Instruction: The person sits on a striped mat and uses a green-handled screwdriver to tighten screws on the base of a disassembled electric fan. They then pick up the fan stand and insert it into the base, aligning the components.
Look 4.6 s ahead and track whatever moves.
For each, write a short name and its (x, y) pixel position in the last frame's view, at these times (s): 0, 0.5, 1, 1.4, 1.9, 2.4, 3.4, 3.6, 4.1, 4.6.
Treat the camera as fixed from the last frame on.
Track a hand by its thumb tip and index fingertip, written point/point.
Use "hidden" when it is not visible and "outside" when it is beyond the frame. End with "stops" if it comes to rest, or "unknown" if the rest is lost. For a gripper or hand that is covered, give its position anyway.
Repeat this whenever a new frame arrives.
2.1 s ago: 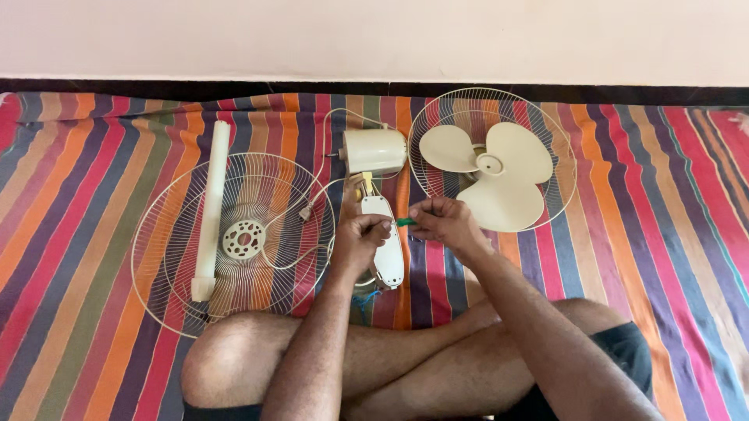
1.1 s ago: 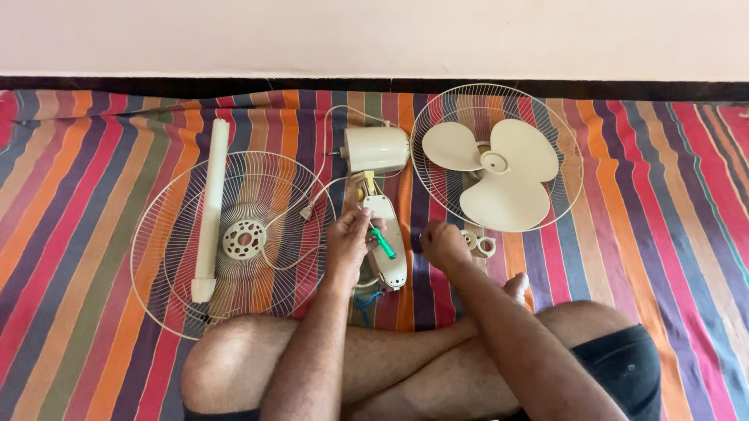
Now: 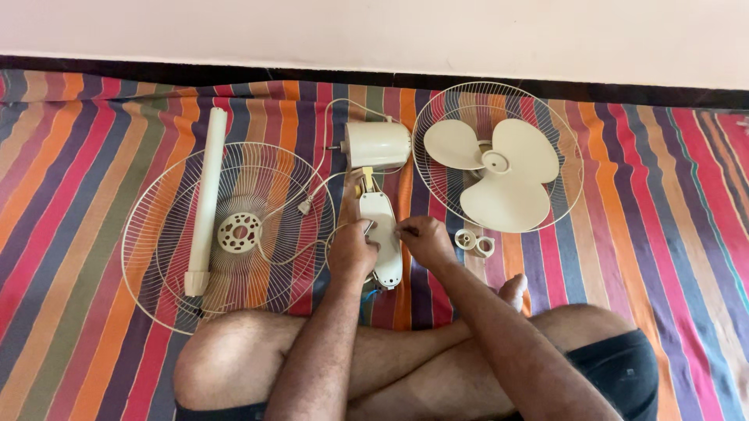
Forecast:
green-handled screwdriver: hidden hidden hidden hidden hidden hidden hidden (366, 263) (411, 201) (428, 209)
left hand: (377, 246)/(373, 224) (375, 247)/(372, 225) (376, 248)/(372, 225) (375, 248)/(372, 225) (373, 246)/(371, 224) (372, 247)/(370, 225) (367, 224)/(364, 225) (361, 215)/(371, 220) (385, 193)/(400, 202) (396, 243)/(395, 227)
right hand: (398, 234)/(398, 227) (403, 233)/(400, 229) (403, 233)/(398, 230) (400, 233)/(396, 230) (394, 234)/(396, 233) (389, 234)/(397, 234) (407, 222)/(409, 220) (403, 225)/(403, 221) (415, 209)/(414, 199) (428, 212)/(434, 201)

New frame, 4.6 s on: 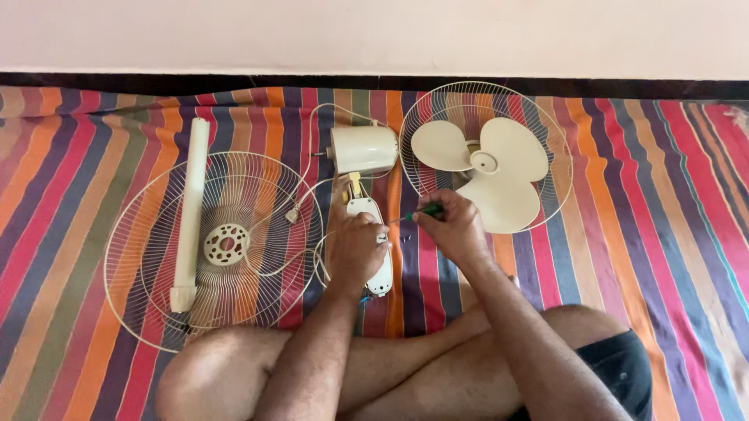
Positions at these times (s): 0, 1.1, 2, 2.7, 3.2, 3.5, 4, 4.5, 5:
green-handled screwdriver: (417, 213) (407, 223) (404, 224) (399, 226) (400, 226) (399, 227) (397, 221) (406, 224) (404, 227)
left hand: (386, 247)/(386, 231) (385, 235)/(385, 235) (380, 236)/(386, 235) (379, 234)/(386, 234) (376, 240)/(383, 236) (385, 241)/(387, 232) (387, 238)/(385, 233) (378, 232)/(392, 230) (382, 237)/(393, 232)
right hand: (416, 215)/(423, 205) (406, 225)/(410, 214) (398, 223)/(405, 218) (399, 223)/(418, 221) (403, 225)/(412, 216) (394, 228)/(411, 225) (401, 222)/(404, 210) (399, 226)/(415, 226) (396, 220)/(417, 233)

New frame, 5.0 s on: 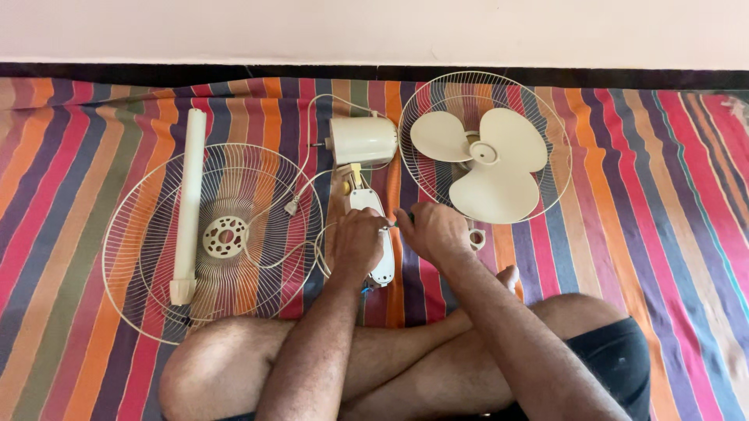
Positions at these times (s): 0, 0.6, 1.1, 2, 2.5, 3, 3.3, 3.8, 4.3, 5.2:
green-handled screwdriver: (405, 220) (403, 217) (406, 216) (398, 218) (402, 216) (403, 217) (405, 216) (404, 217) (403, 218) (421, 201)
left hand: (382, 230)/(393, 224) (382, 235)/(387, 227) (380, 239)/(385, 228) (380, 236)/(384, 226) (383, 236)/(387, 225) (381, 241)/(385, 227) (382, 239)/(387, 225) (382, 237)/(387, 224) (382, 236)/(388, 225) (364, 236)/(347, 215)
right hand: (397, 213)/(418, 226) (399, 220)/(409, 211) (400, 216)/(415, 210) (401, 214)/(409, 206) (397, 214)/(415, 213) (404, 219)/(414, 211) (402, 219)/(417, 213) (400, 214)/(420, 210) (401, 219)/(416, 213) (410, 203)/(420, 197)

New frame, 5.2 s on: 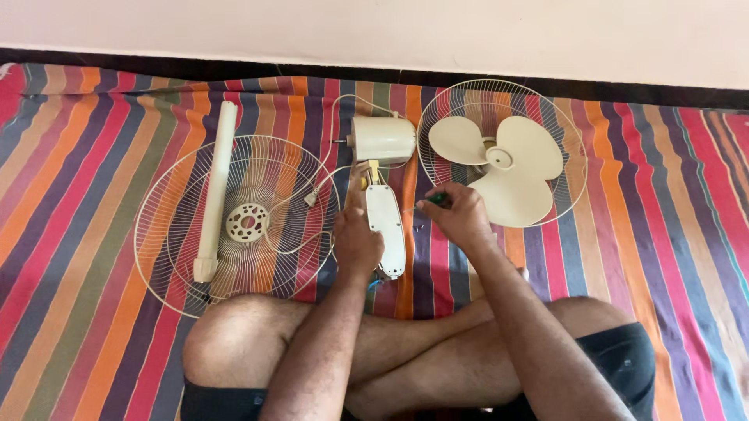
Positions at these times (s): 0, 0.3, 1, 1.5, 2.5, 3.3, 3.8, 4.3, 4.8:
green-handled screwdriver: (431, 201) (436, 201) hidden hidden (403, 247) (400, 252) stops
small dark screw: (420, 228) (420, 228) hidden hidden (388, 255) hidden hidden hidden hidden
left hand: (373, 234)/(357, 213) (374, 237)/(364, 226) (375, 231)/(370, 222) (375, 234)/(366, 228) (379, 232)/(373, 226) (381, 235)/(367, 226) (380, 235)/(369, 227) (380, 235)/(370, 228) (378, 234)/(365, 224)
right hand: (420, 203)/(430, 198) (436, 184)/(433, 188) (429, 231)/(423, 228) (419, 233)/(418, 231) (396, 255)/(395, 250) (392, 259)/(390, 256) (390, 258)/(391, 256) (385, 261)/(392, 258) (384, 262)/(395, 256)

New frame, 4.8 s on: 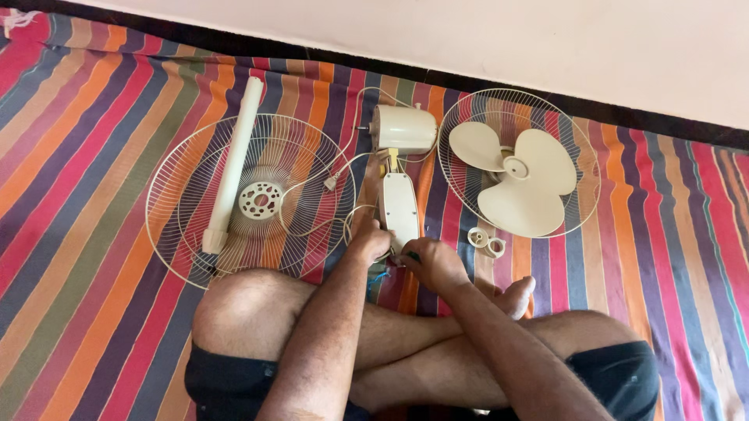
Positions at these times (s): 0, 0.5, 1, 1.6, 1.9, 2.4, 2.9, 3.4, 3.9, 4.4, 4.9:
green-handled screwdriver: (413, 256) (414, 256) (413, 257) (415, 259) (416, 258) (442, 224) (429, 240) (423, 241) stops
left hand: (393, 232)/(380, 221) (396, 234)/(383, 227) (394, 235)/(388, 228) (398, 235)/(383, 225) (398, 235)/(382, 224) (395, 236)/(381, 212) (388, 255)/(398, 249) (400, 261)/(402, 256) (391, 264)/(403, 254) (390, 269)/(402, 254) (393, 261)/(405, 254)
right hand: (398, 260)/(408, 256) (405, 260)/(404, 260) (407, 263)/(407, 256) (410, 265)/(409, 260) (408, 264)/(412, 259) (445, 225)/(429, 219) (432, 236)/(431, 223) (427, 236)/(427, 225) (424, 239)/(423, 228) stops

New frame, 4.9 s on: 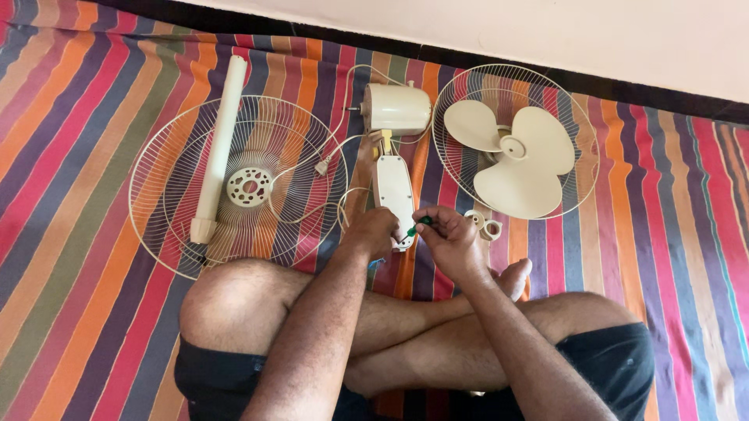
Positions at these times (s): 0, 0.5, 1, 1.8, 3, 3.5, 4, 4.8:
left hand: (387, 248)/(399, 240) (393, 243)/(399, 239) (387, 240)/(397, 237) (403, 249)/(411, 236) (417, 240)/(417, 230) (416, 238)/(419, 227) (417, 241)/(416, 226) (414, 232)/(415, 221)
right hand: (417, 227)/(415, 217) (410, 231)/(417, 219) (404, 234)/(416, 231) (403, 230)/(427, 239) (412, 233)/(432, 235) (428, 230)/(417, 216) (417, 226)/(421, 216) (421, 221)/(416, 206)

